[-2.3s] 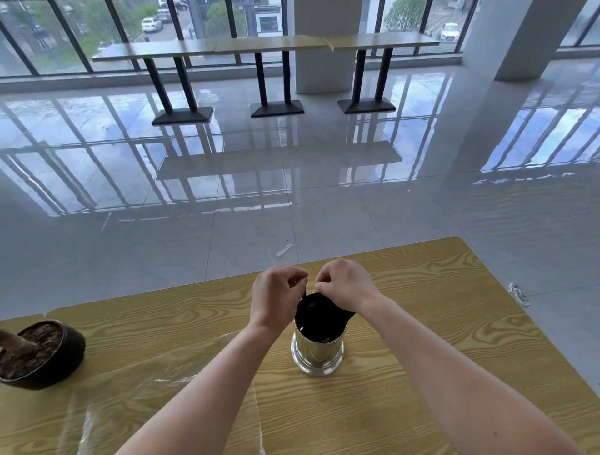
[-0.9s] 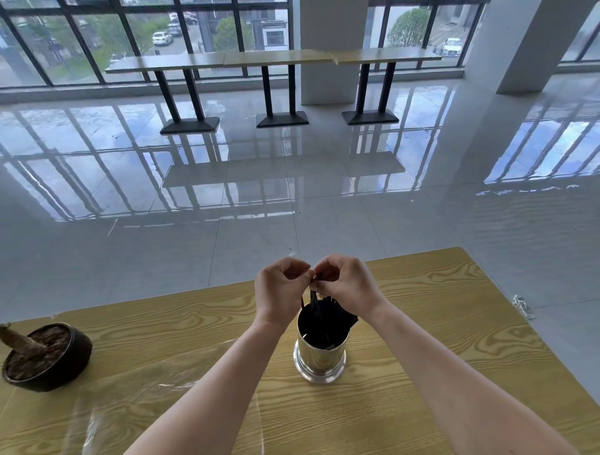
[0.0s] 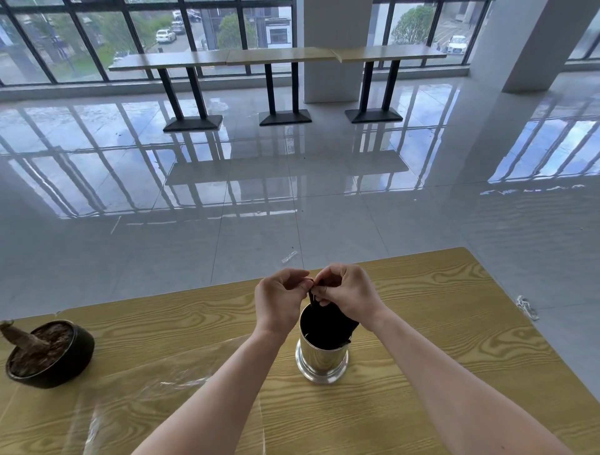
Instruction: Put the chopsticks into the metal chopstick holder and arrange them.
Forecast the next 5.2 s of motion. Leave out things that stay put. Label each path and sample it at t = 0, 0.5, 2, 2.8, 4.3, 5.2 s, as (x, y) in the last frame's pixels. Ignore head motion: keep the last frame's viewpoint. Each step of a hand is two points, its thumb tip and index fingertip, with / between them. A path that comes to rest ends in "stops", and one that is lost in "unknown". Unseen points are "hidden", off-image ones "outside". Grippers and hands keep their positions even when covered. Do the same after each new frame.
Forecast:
three black chopsticks: (313, 300) (327, 286) (283, 281) (356, 279) hidden hidden
left hand: (312, 282)/(309, 274) (318, 293)/(318, 277) (271, 275)/(270, 276) (306, 315)/(309, 310) (322, 287)/(324, 274) (319, 276)/(320, 273)
right hand: (311, 289)/(315, 285) (329, 268)/(334, 264) (341, 283)/(337, 271) (383, 245)/(386, 240) (339, 283)/(334, 282) (340, 261)/(340, 262)

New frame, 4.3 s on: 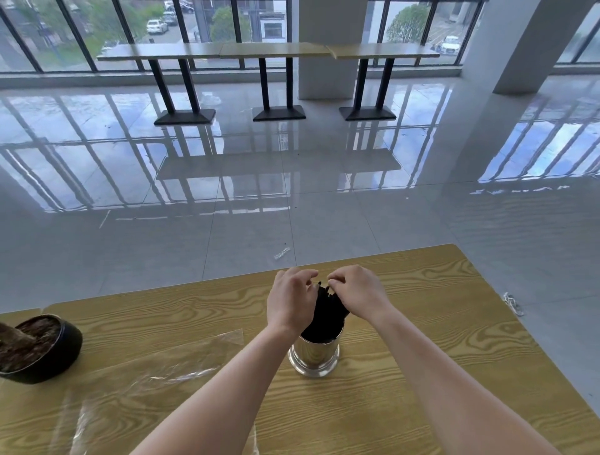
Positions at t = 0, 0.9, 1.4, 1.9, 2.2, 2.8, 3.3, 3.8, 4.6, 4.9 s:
pair of black chopsticks: hidden (321, 282) (319, 277) (289, 260) (291, 259) (313, 268) (338, 268) (349, 285) hidden hidden
left hand: (314, 282)/(316, 268) (311, 271)/(312, 268) (321, 250)/(321, 247) (266, 232)/(261, 226) (249, 241)/(243, 240) (268, 273)/(263, 271) (289, 281)/(299, 280) (297, 330)/(293, 315) (312, 326)/(306, 307) (324, 356)/(315, 309)
right hand: (332, 278)/(326, 277) (333, 256)/(333, 257) (318, 241)/(316, 236) (352, 268)/(351, 257) (348, 266)/(352, 254) (362, 256)/(346, 261) (364, 248)/(357, 252) (347, 271)/(350, 275) (352, 301)/(349, 295) (333, 341)/(346, 302)

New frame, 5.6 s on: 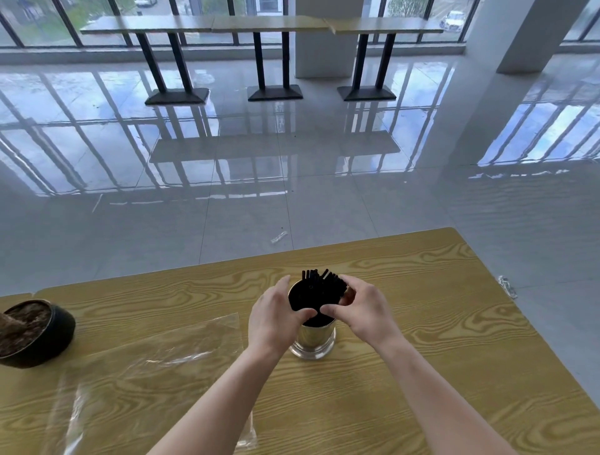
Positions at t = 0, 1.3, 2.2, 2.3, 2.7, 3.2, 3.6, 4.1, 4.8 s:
large bundle of black chopsticks: (320, 293) (309, 289) stops
left hand: (314, 306)/(286, 271) (293, 290)/(286, 275) (308, 279)/(306, 272) (309, 280)/(308, 273) (305, 283)/(291, 258) (298, 282)/(298, 263) (297, 282)/(286, 265) (296, 282)/(292, 296) (299, 277)/(293, 259)
right hand: (321, 310)/(329, 288) (324, 284)/(330, 266) (308, 270)/(317, 284) (308, 271)/(319, 286) (315, 276)/(322, 254) (313, 281)/(309, 255) (324, 281)/(332, 262) (319, 285)/(323, 275) (320, 289)/(329, 257)

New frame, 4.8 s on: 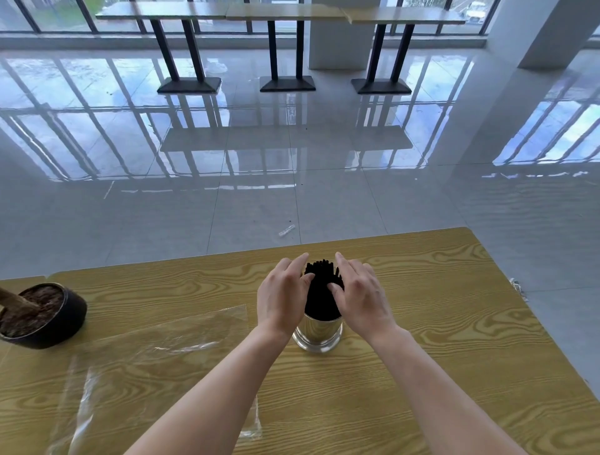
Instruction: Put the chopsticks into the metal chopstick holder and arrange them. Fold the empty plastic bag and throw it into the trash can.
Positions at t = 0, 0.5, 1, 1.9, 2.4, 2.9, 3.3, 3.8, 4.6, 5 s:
clear plastic bag: (160, 377) (160, 377) (160, 377) (160, 377) (160, 377) (160, 377) (160, 377) (161, 408) (131, 410) (124, 417)
left hand: (310, 272)/(304, 254) (305, 275)/(302, 288) (298, 275)/(295, 293) (293, 293)/(279, 261) (232, 321)/(218, 284) (116, 400)/(101, 366) (77, 444)/(58, 421) outside outside/(90, 439) outside
right hand: (331, 285)/(341, 253) (341, 278)/(341, 285) (330, 280)/(333, 268) (324, 286)/(338, 259) (278, 313)/(284, 286) (227, 368)/(235, 347) (240, 393)/(261, 379) (243, 418)/(249, 416) (149, 415)/(144, 406) outside

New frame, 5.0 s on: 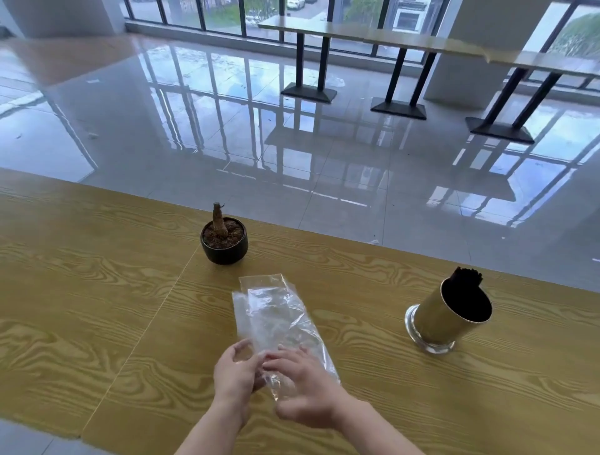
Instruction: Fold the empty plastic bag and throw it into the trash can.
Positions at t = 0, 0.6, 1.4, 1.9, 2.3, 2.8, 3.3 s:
clear plastic bag: (281, 332) (265, 338) outside outside outside outside outside
left hand: (269, 356)/(253, 343) (237, 353)/(241, 366) outside outside outside outside outside
right hand: (274, 403)/(262, 366) (307, 349)/(307, 355) (196, 425)/(202, 430) outside outside outside outside

